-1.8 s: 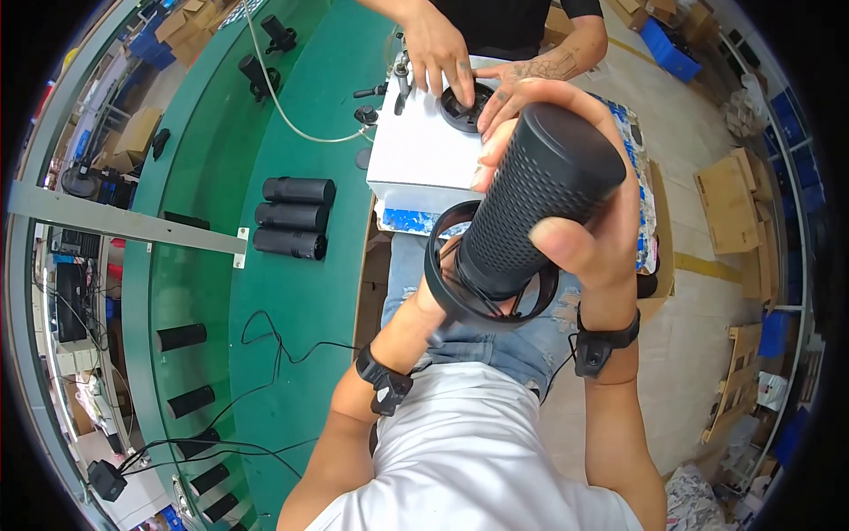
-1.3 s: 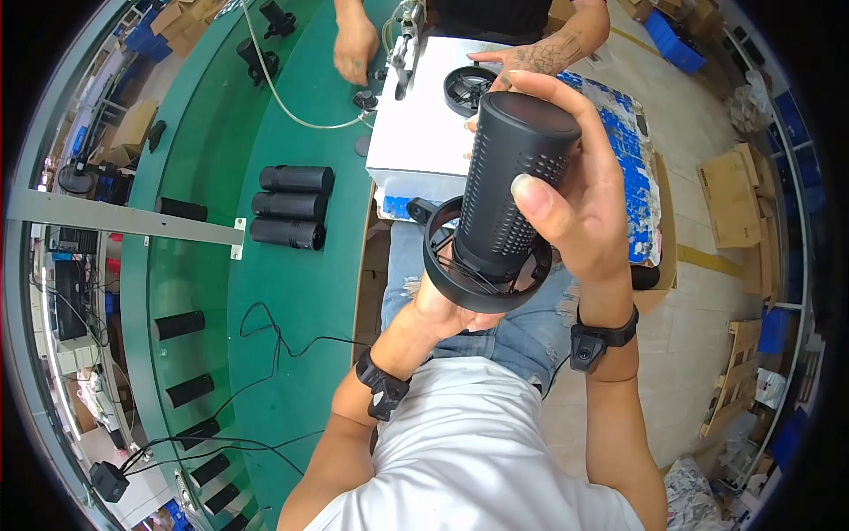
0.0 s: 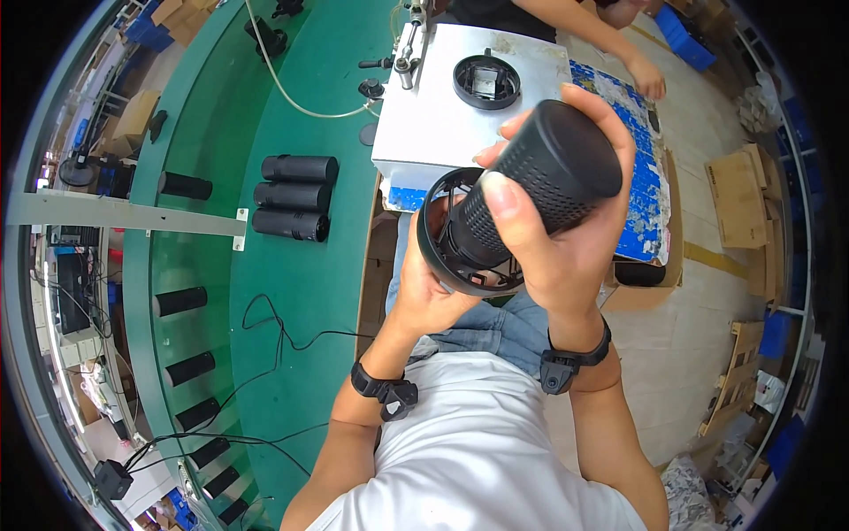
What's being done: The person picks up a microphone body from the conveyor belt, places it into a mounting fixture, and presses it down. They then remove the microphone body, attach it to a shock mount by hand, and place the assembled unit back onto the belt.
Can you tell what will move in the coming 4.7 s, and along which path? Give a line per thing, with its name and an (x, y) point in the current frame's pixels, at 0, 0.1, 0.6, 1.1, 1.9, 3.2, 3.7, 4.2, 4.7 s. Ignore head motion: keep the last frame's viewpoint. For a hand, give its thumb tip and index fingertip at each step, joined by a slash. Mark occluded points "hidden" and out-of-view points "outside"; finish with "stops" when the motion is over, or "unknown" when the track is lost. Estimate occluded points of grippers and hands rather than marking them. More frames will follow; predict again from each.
black microphone body with ring mount: (524, 196) (534, 205) (544, 223) (521, 240) (542, 209) (193, 151) (182, 157) (169, 165) (152, 177)
black microphone body: (184, 186) (184, 186) (184, 186) (184, 186) (184, 186) (184, 186) (130, 144) (107, 124) (274, 259)
left hand: (501, 285)/(450, 193) (509, 285)/(456, 201) (474, 270)/(455, 214) (457, 260)/(469, 238) (441, 275)/(493, 229) (216, 131)/(189, 147) (188, 126)/(174, 126) (155, 67)/(140, 69) (246, 242)/(248, 247)
right hand: (495, 187)/(567, 90) (517, 193)/(589, 96) (523, 231)/(610, 120) (585, 292)/(538, 119) (600, 216)/(569, 82) (484, 251)/(486, 197) (536, 275)/(539, 248) (525, 276)/(531, 247) (517, 292)/(516, 265)

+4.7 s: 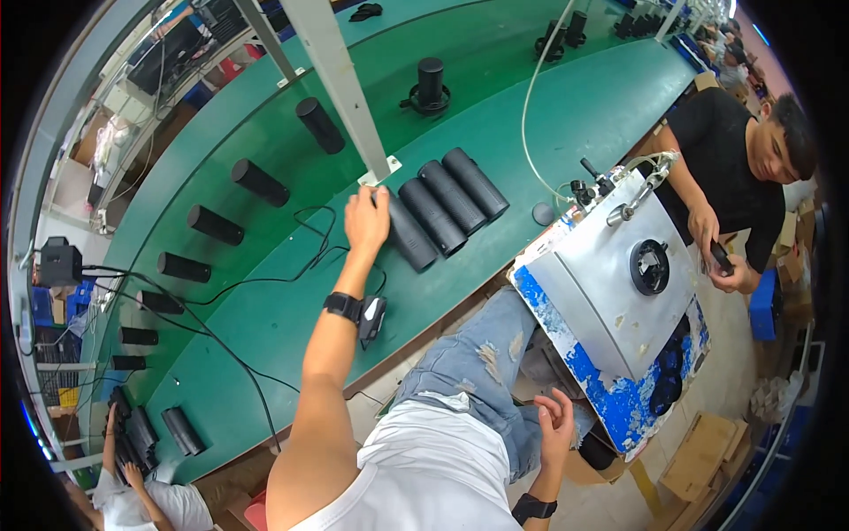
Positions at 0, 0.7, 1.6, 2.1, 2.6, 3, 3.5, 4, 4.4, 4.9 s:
black microphone body: (320, 125) (333, 124) (382, 241) stops
black microphone body: (260, 183) (260, 183) (260, 183) (341, 212) (339, 259) (358, 249) stops
black microphone body: (215, 224) (215, 224) (215, 224) (215, 224) (215, 224) (215, 224) (363, 217) (665, 353) (644, 366) (683, 268)
left hand: (384, 189)/(376, 193) (335, 118)/(324, 98) (285, 139)/(268, 129) (324, 166)/(330, 161) (334, 219)/(337, 215) (280, 170)/(265, 160) (340, 183)/(349, 161) (606, 381)/(627, 321) (601, 309)/(608, 364) (577, 296)/(583, 301)
right hand: (542, 409)/(554, 391) (537, 400)/(549, 384) (534, 399)/(544, 381) (534, 396)/(544, 378) (527, 397)/(536, 380) (533, 399)/(542, 383) (527, 382)/(537, 358) (665, 373)/(663, 328) (687, 419)/(705, 360) (697, 259)/(708, 252)

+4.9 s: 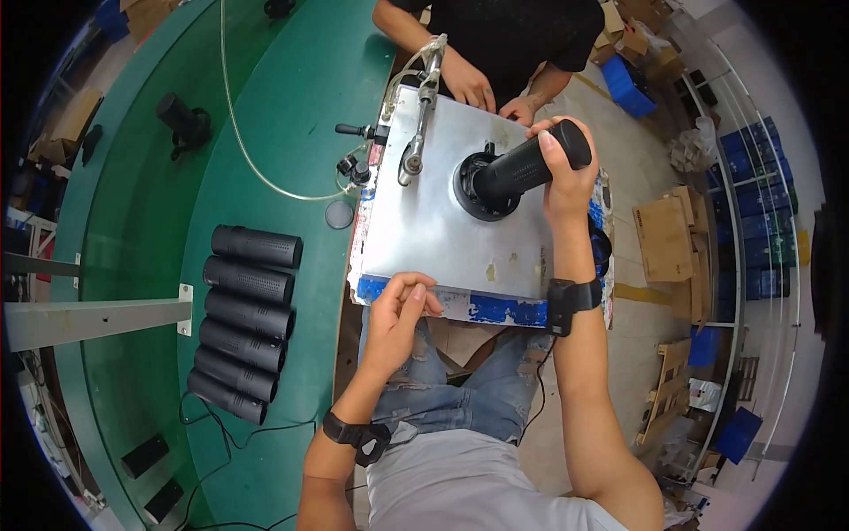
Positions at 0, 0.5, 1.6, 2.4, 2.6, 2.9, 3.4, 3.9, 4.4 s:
black microphone body: (528, 163) (502, 166) (508, 157) (135, 358) (143, 336) (141, 324) stops
black microphone body: (145, 455) (145, 455) (145, 455) (145, 455) (145, 455) (145, 455) (141, 412) (319, 405) (521, 330)
black ring shock mount: (484, 186) (484, 186) (484, 186) (151, 363) (159, 341) (155, 324) stops
left hand: (423, 290)/(435, 284) (419, 240)/(418, 233) (344, 127)/(334, 120) (131, 380)/(121, 388) (135, 350)/(127, 369) (98, 389)/(91, 394) (135, 421)/(118, 424) (332, 451)/(321, 415) (509, 386)/(495, 336)
right hand: (539, 143)/(549, 122) (495, 148)/(513, 132) (522, 138)/(529, 124) (444, 367)/(438, 348) (448, 359)/(446, 341) (464, 356)/(467, 335) (453, 361)/(455, 343) (441, 372)/(430, 349) (554, 337)/(529, 304)

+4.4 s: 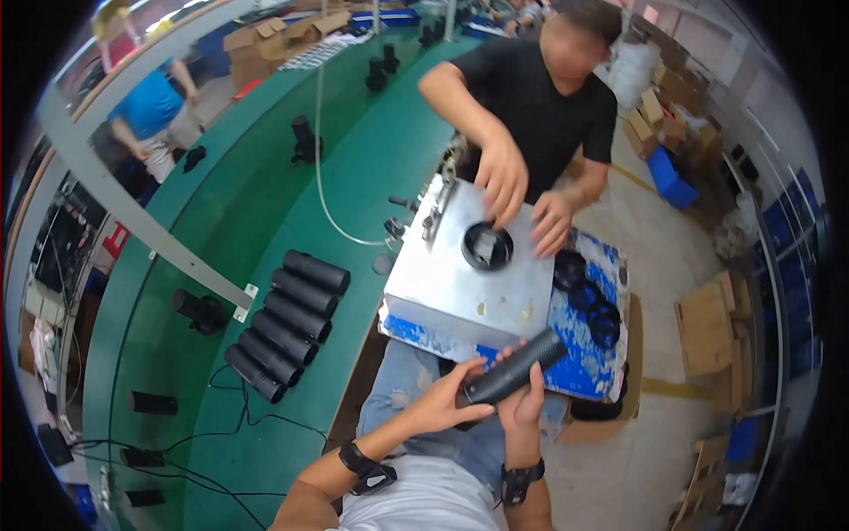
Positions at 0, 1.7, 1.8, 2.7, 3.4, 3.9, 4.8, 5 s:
black microphone body: (513, 370) (508, 228) (506, 227) (505, 225) (387, 329) (179, 348) (194, 297) (194, 297)
black microphone body: (154, 404) (154, 404) (154, 404) (154, 404) (154, 404) (154, 404) (143, 375) (141, 368)
black ring shock mount: (487, 247) (487, 247) (487, 247) (487, 247) (379, 349) (194, 355) (207, 306) (207, 306)
left hand: (488, 407)/(483, 363) (438, 369)/(450, 377) (439, 368)/(450, 376) (398, 200)/(388, 203) (390, 370)/(354, 329) (180, 334)/(165, 347) (151, 358)/(133, 362) (167, 348)/(143, 337)
right hand: (533, 368)/(518, 343) (487, 215)/(510, 206) (486, 216)/(508, 204) (489, 212)/(505, 203) (387, 364)/(389, 293) (445, 378)/(442, 365) unknown

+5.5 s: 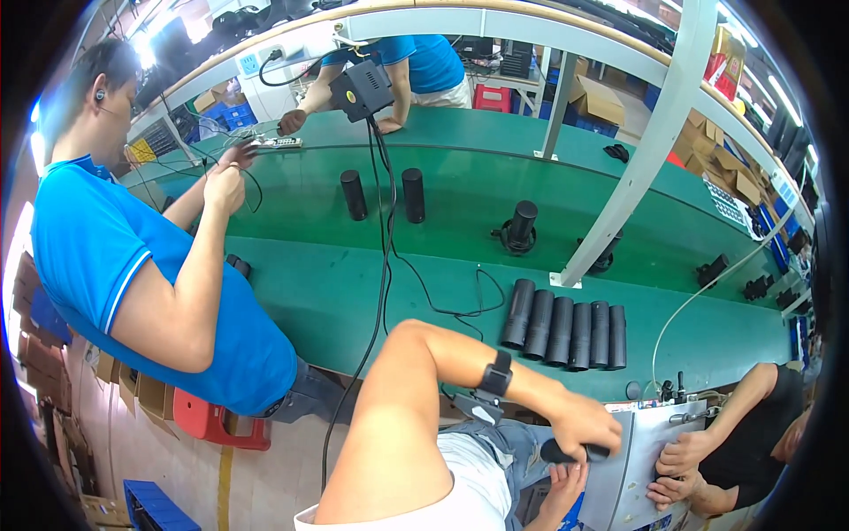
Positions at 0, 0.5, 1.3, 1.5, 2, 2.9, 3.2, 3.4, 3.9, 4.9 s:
black microphone body: (574, 450) (596, 486) (616, 508) (614, 512) (608, 524) (642, 483) (649, 486) (649, 499) (657, 499) (685, 468)
left hand: (579, 465)/(608, 453) (596, 500)/(629, 481) (602, 486)/(613, 468) (582, 504)/(608, 484) (579, 516)/(595, 504) (644, 477)/(649, 471) (671, 459)/(656, 505) (665, 469)/(650, 508) (650, 462)/(641, 497) (688, 379)/(688, 376)
right hand: (579, 466)/(579, 454) (594, 490)/(586, 469) outside/(633, 515) outside/(639, 518) outside/(636, 528) (626, 507)/(647, 518) (670, 524)/(668, 503) (687, 518)/(691, 482) outside/(701, 491) (691, 460)/(698, 467)

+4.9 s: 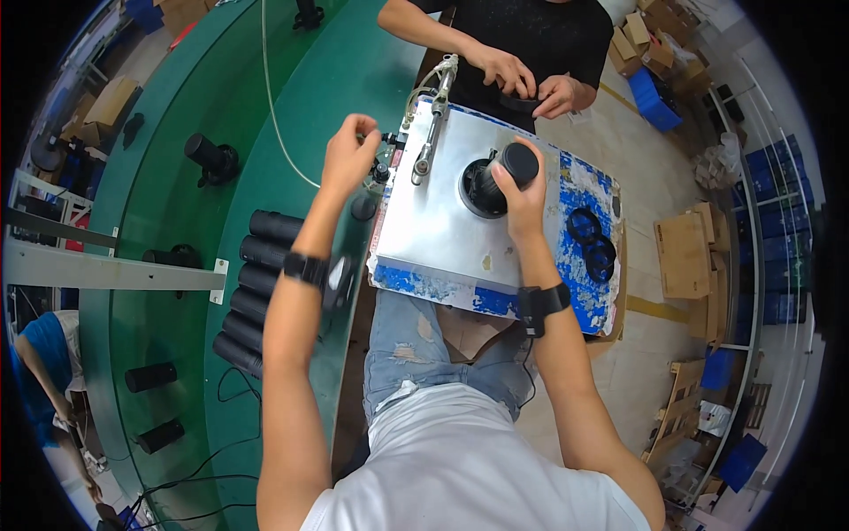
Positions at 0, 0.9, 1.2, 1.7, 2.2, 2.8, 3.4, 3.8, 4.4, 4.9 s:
black microphone body: (507, 171) (652, 144) (448, 304) (209, 379) (192, 176) (208, 162) stops
black microphone body: (151, 377) (151, 377) (151, 377) (151, 377) (151, 377) (151, 377) (161, 330) (223, 355) (523, 283) (531, 278)
black ring shock mount: (486, 189) (623, 145) (429, 323) (231, 373) (214, 186) (218, 172) stops
left hand: (377, 133)/(374, 128) (390, 164)/(374, 143) (469, 334)/(436, 276) (195, 367)/(207, 357) (210, 165)/(179, 174) (174, 161)/(151, 146) (152, 321)/(137, 324) (184, 330)/(185, 335) (489, 322)/(490, 292) (465, 280)/(486, 281)
right hand: (500, 164)/(517, 149) (719, 174)/(680, 126) (442, 348)/(429, 261) (473, 318)/(464, 292) (483, 331)/(481, 312) (492, 339)/(491, 325) (474, 344)/(473, 328) (482, 349)/(475, 325) (555, 293)/(534, 251) (582, 297)/(561, 238)

